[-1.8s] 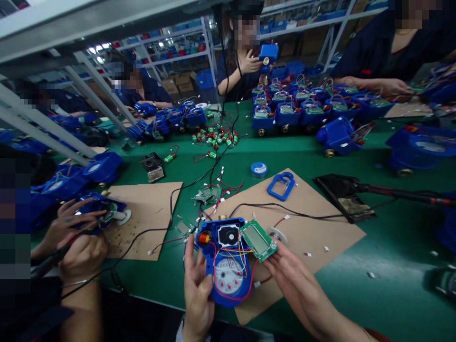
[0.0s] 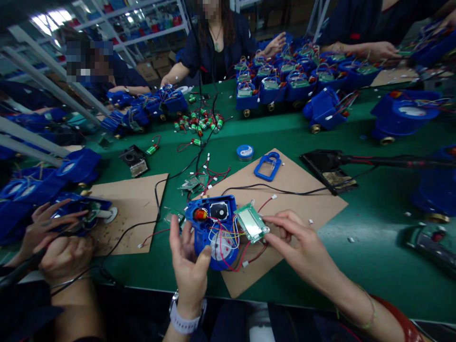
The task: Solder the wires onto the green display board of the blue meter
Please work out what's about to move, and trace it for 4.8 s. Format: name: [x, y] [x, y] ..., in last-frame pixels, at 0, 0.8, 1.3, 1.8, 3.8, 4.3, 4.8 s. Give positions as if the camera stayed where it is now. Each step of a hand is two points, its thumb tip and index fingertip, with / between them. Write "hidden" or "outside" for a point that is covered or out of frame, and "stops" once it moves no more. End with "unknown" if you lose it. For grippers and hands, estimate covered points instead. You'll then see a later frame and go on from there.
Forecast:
blue water meter: [214, 232] [206, 228] [222, 225] [222, 224] [223, 213] stops
green display board: [252, 222] [238, 221] [257, 225] [272, 222] stops
solder wire spool: hidden [259, 222] [280, 220] stops
black and red soldering iron: [381, 161] [381, 161] [381, 161] [381, 161] [444, 216] [371, 272] [356, 291]
left hand: [207, 239]/[173, 217] [198, 234]/[168, 215] [216, 232]/[185, 207] [221, 231]/[185, 205] [264, 237]/[260, 241] stops
right hand: [271, 228]/[266, 215] [269, 222]/[256, 207] [277, 237]/[281, 197] [273, 242]/[280, 187] [448, 215]/[425, 222] [346, 259]/[340, 251] [328, 272]/[331, 262]

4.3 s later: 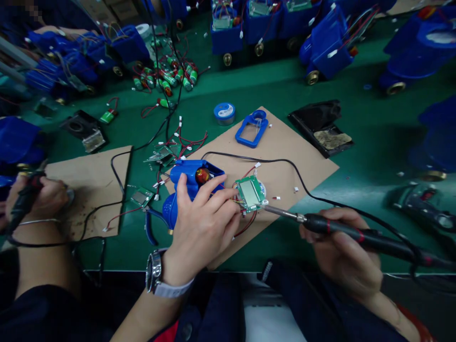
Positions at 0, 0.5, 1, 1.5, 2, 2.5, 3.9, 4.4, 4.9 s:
black and red soldering iron: [353, 235] [329, 246] [328, 246] [327, 246] [329, 248] [331, 251] [328, 254] [330, 254] [332, 255]
right hand: [335, 231]/[328, 221] [311, 245]/[316, 234] unknown

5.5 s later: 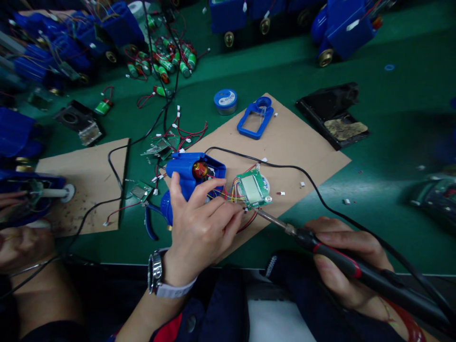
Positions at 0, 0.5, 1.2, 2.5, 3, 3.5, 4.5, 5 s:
black and red soldering iron: [342, 260] [342, 260] [341, 261] outside outside outside outside outside
right hand: [314, 255]/[324, 241] [312, 252]/[320, 239] [314, 254]/[322, 241] outside/[423, 138] outside outside [448, 122]/outside [455, 124]/outside

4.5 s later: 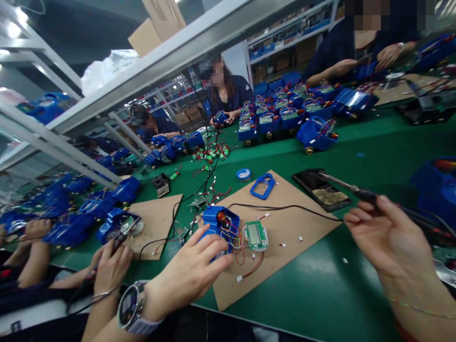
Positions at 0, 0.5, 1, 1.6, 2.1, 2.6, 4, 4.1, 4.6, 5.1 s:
black and red soldering iron: [381, 202] [379, 199] [353, 199] [394, 198] [350, 245] hidden [290, 282] [290, 282] [289, 280] [296, 283]
left hand: [221, 261]/[234, 258] [255, 257]/[252, 256] [252, 260]/[258, 269] [244, 247]/[244, 255] [242, 240]/[246, 243] [244, 242]/[245, 247] stops
right hand: [369, 198]/[378, 199] [369, 199]/[378, 199] [375, 195]/[376, 199] [377, 201]/[380, 201] [347, 246]/[348, 239] unknown

